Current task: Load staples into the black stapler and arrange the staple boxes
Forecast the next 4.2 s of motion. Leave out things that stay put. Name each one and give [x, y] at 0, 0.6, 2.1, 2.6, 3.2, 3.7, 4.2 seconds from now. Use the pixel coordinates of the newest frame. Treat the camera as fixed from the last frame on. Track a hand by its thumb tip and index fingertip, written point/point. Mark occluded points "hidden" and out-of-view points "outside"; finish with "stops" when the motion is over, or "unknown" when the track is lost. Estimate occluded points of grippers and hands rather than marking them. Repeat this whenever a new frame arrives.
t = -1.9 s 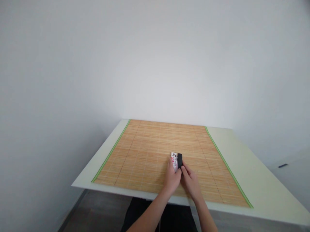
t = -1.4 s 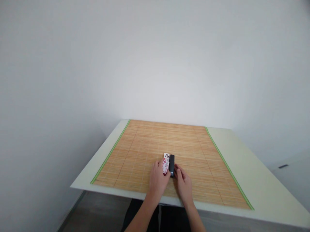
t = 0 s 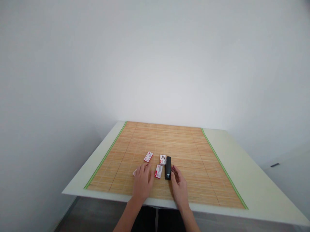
red and white staple box: [158, 171] [160, 172] [163, 182] [168, 181] [166, 180] [162, 180] [161, 180]
left hand: [151, 171]/[154, 162] [161, 174]/[161, 168] [159, 188]/[159, 179] [163, 186]/[165, 178] [159, 184]/[160, 178] [158, 178]/[157, 168] [158, 179]/[157, 168]
right hand: [174, 173]/[173, 166] [168, 173]/[171, 166] [182, 178]/[181, 175] [177, 181]/[174, 185] [172, 185]/[169, 177] [163, 170]/[162, 168] [157, 165]/[158, 166]

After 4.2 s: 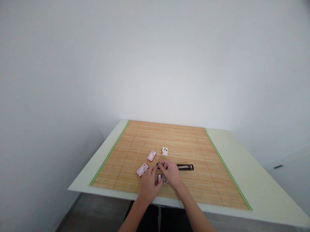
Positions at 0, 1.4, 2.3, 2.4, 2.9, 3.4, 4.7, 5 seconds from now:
black stapler: [180, 167] [180, 167] [180, 167] [180, 167] [180, 167] [166, 164] [181, 175] [181, 174]
red and white staple box: [164, 179] [168, 179] [169, 179] [168, 179] [168, 180] [168, 180] [163, 179] [155, 171]
left hand: [161, 178]/[160, 168] [162, 183]/[163, 181] [163, 181]/[164, 175] [161, 178]/[163, 174] [160, 177]/[161, 168] [160, 178]/[161, 168] [166, 182]/[163, 176] [158, 170]/[159, 157]
right hand: [160, 165]/[160, 165] [176, 185]/[173, 177] [175, 185]/[173, 178] [175, 185]/[173, 178] [188, 178]/[188, 174] [167, 165]/[166, 162] [180, 177]/[180, 174] [180, 177]/[181, 174]

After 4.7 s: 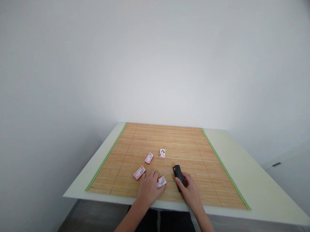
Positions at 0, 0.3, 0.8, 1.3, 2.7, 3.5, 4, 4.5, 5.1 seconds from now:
black stapler: [178, 177] [178, 176] [179, 176] [179, 176] [141, 165] stops
red and white staple box: [161, 182] [153, 173] [139, 166] [137, 169] [135, 169] stops
red and white staple box: [149, 158] [150, 157] [136, 156] [135, 158] [132, 156] stops
red and white staple box: [139, 172] [136, 174] [125, 178] [127, 173] stops
small white box with black picture: [162, 153] [162, 153] [162, 153] [159, 151] [137, 157] stops
left hand: [164, 185]/[161, 178] [156, 172]/[157, 159] [142, 164]/[140, 156] [159, 159]/[162, 152] [133, 162]/[134, 156] [132, 162]/[134, 157] [157, 173]/[161, 167] [161, 172]/[163, 162] [162, 175]/[163, 164]
right hand: [178, 178]/[179, 175] [178, 178]/[179, 175] [179, 179]/[179, 176] [179, 180]/[179, 178] [140, 177]/[143, 166] [139, 178]/[143, 165] [165, 171]/[165, 160] [164, 173]/[166, 162] [169, 176]/[169, 164]

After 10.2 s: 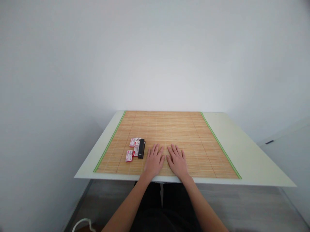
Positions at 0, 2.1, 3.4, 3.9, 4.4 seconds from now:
black stapler: [141, 148] [148, 145] [173, 147] [173, 144] [172, 143]
red and white staple box: [136, 151] [136, 151] [136, 151] [138, 150] [163, 158]
left hand: [164, 156]/[165, 147] [164, 162]/[168, 159] [159, 156]/[162, 150] [141, 154]/[140, 148] [163, 163]/[164, 153]

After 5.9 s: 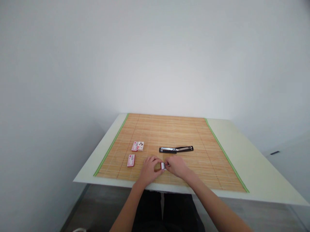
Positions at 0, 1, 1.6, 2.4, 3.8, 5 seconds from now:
black stapler: [176, 150] [176, 150] [176, 150] [180, 157] [179, 157] [179, 154]
red and white staple box: [164, 166] [174, 166] stops
left hand: [163, 170]/[163, 163] [168, 171]/[168, 164] [163, 155]/[160, 148] [168, 162]/[167, 156] [168, 162]/[167, 156] [167, 160]/[168, 151]
right hand: [168, 165]/[168, 167] [180, 170]/[177, 165] [175, 169]/[173, 165] [169, 158]/[169, 157] [180, 159]/[179, 155] [180, 157]/[179, 152]

